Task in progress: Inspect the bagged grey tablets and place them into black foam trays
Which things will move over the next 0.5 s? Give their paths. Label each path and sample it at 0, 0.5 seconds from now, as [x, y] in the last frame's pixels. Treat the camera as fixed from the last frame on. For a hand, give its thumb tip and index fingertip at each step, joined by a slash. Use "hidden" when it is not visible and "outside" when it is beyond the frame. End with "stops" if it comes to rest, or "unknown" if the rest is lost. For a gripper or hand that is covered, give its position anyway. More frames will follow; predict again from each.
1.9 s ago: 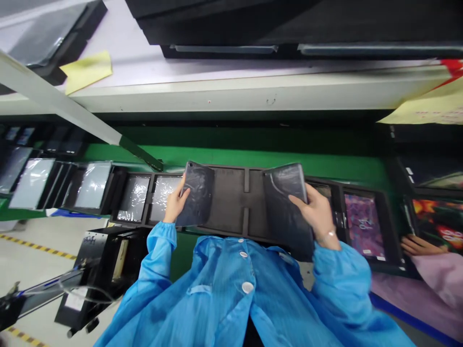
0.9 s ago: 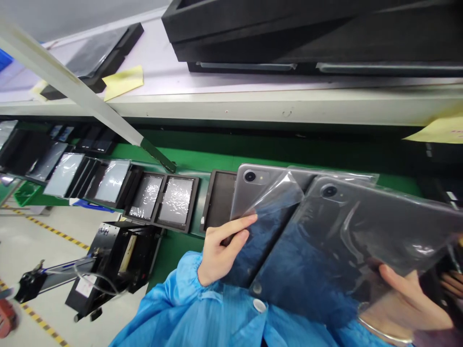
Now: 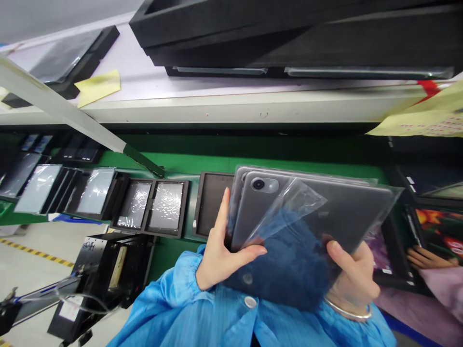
bagged grey tablet: [239, 217] [297, 207]
left hand: [265, 248]/[225, 189] [260, 246]/[250, 226]
right hand: [325, 237]/[326, 227] [301, 249]/[318, 251]

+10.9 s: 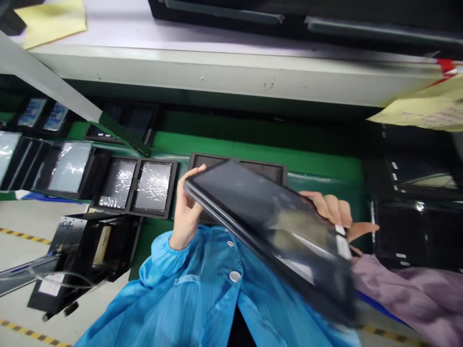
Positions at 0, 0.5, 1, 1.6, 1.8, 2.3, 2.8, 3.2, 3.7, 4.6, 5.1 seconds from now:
bagged grey tablet: [271, 231] [229, 189] [232, 193] [208, 186] [212, 186] [228, 189] [289, 204] [302, 206] stops
bagged grey tablet: [264, 258] [281, 173] [293, 177] [258, 195] [252, 194] [270, 198] [330, 207] [343, 212] stops
black foam tray: [245, 169] [245, 169] [245, 169] [245, 169] [245, 169] [260, 194] [313, 207] [323, 211] stops
bagged grey tablet: hidden hidden hidden hidden hidden [209, 186] [209, 186] [209, 186] [206, 188] [223, 197] [207, 192]
bagged grey tablet: hidden hidden hidden hidden hidden hidden [256, 190] [256, 190] [258, 193] [288, 211] [278, 205]
left hand: [202, 196]/[211, 186] [217, 198]/[204, 179] [219, 200]/[204, 171] [207, 177]/[200, 167] [207, 177]/[198, 164] [213, 189]/[206, 181] [274, 216]/[275, 196] [240, 195]/[243, 179] [218, 189]/[211, 171] [214, 193]/[218, 176] [201, 181]/[194, 168]
right hand: [360, 222]/[336, 228] [300, 240]/[313, 205] [301, 248]/[321, 202] [279, 203]/[280, 194] [277, 200]/[282, 192] [292, 213]/[297, 212] [309, 198]/[313, 196] [256, 194]/[261, 184] [242, 194]/[257, 174] [301, 207]/[299, 199] [285, 195]/[286, 195]

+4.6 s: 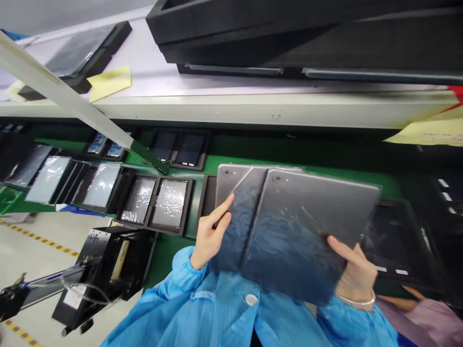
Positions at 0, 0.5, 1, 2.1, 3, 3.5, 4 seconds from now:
bagged grey tablet: [237, 217] [221, 209] [224, 209] [156, 205] [138, 203] stops
bagged grey tablet: [307, 234] [297, 227] [268, 216] [193, 209] [174, 204] stops
black foam tray: [208, 196] [208, 196] [244, 213] [173, 208] [155, 205] stops
black foam tray: [176, 149] [176, 149] [176, 149] [176, 149] [176, 149] [200, 144] [242, 151]
bagged grey tablet: [163, 146] [163, 146] [163, 146] [163, 146] [163, 146] [187, 136] [231, 128]
bagged grey tablet: [190, 149] [190, 149] [190, 149] [190, 149] [190, 149] [213, 147] [266, 144]
left hand: [229, 212]/[232, 195] [215, 199]/[209, 186] [204, 209]/[199, 205] [134, 210]/[130, 208] [163, 177]/[159, 170] unknown
right hand: [322, 231]/[320, 221] [305, 216]/[306, 215] [281, 216]/[286, 207] [208, 217]/[212, 212] [202, 192]/[204, 190] [231, 156]/[234, 156] [278, 179]/[280, 181]

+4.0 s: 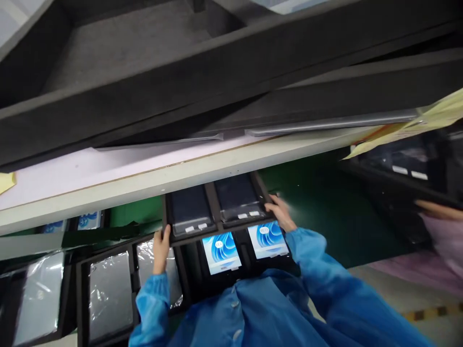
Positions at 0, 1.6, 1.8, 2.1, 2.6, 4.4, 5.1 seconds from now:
black foam tray: [215, 205] hidden [246, 258] stops
bagged grey tablet: [191, 210] hidden hidden hidden hidden hidden outside
bagged grey tablet: [238, 198] hidden hidden [350, 293] outside hidden outside
left hand: [168, 225]/[169, 229] [218, 308]/[210, 279] [242, 344]/[234, 311] outside/[247, 326] outside/[238, 333] outside/[265, 330] outside

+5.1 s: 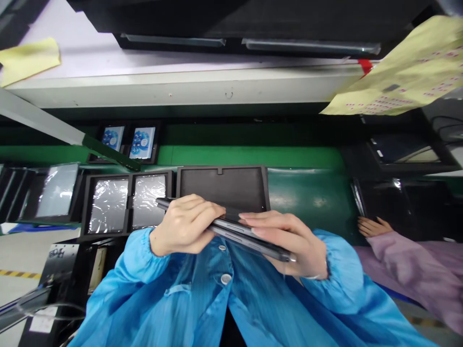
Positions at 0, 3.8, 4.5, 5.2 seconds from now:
bagged grey tablet: [230, 224] [255, 234] [259, 230] [230, 225]
bagged grey tablet: [231, 238] [257, 257] [260, 259] hidden
left hand: [214, 222]/[230, 217] [218, 273]/[217, 234] [199, 230]/[200, 230] [202, 198]/[205, 192]

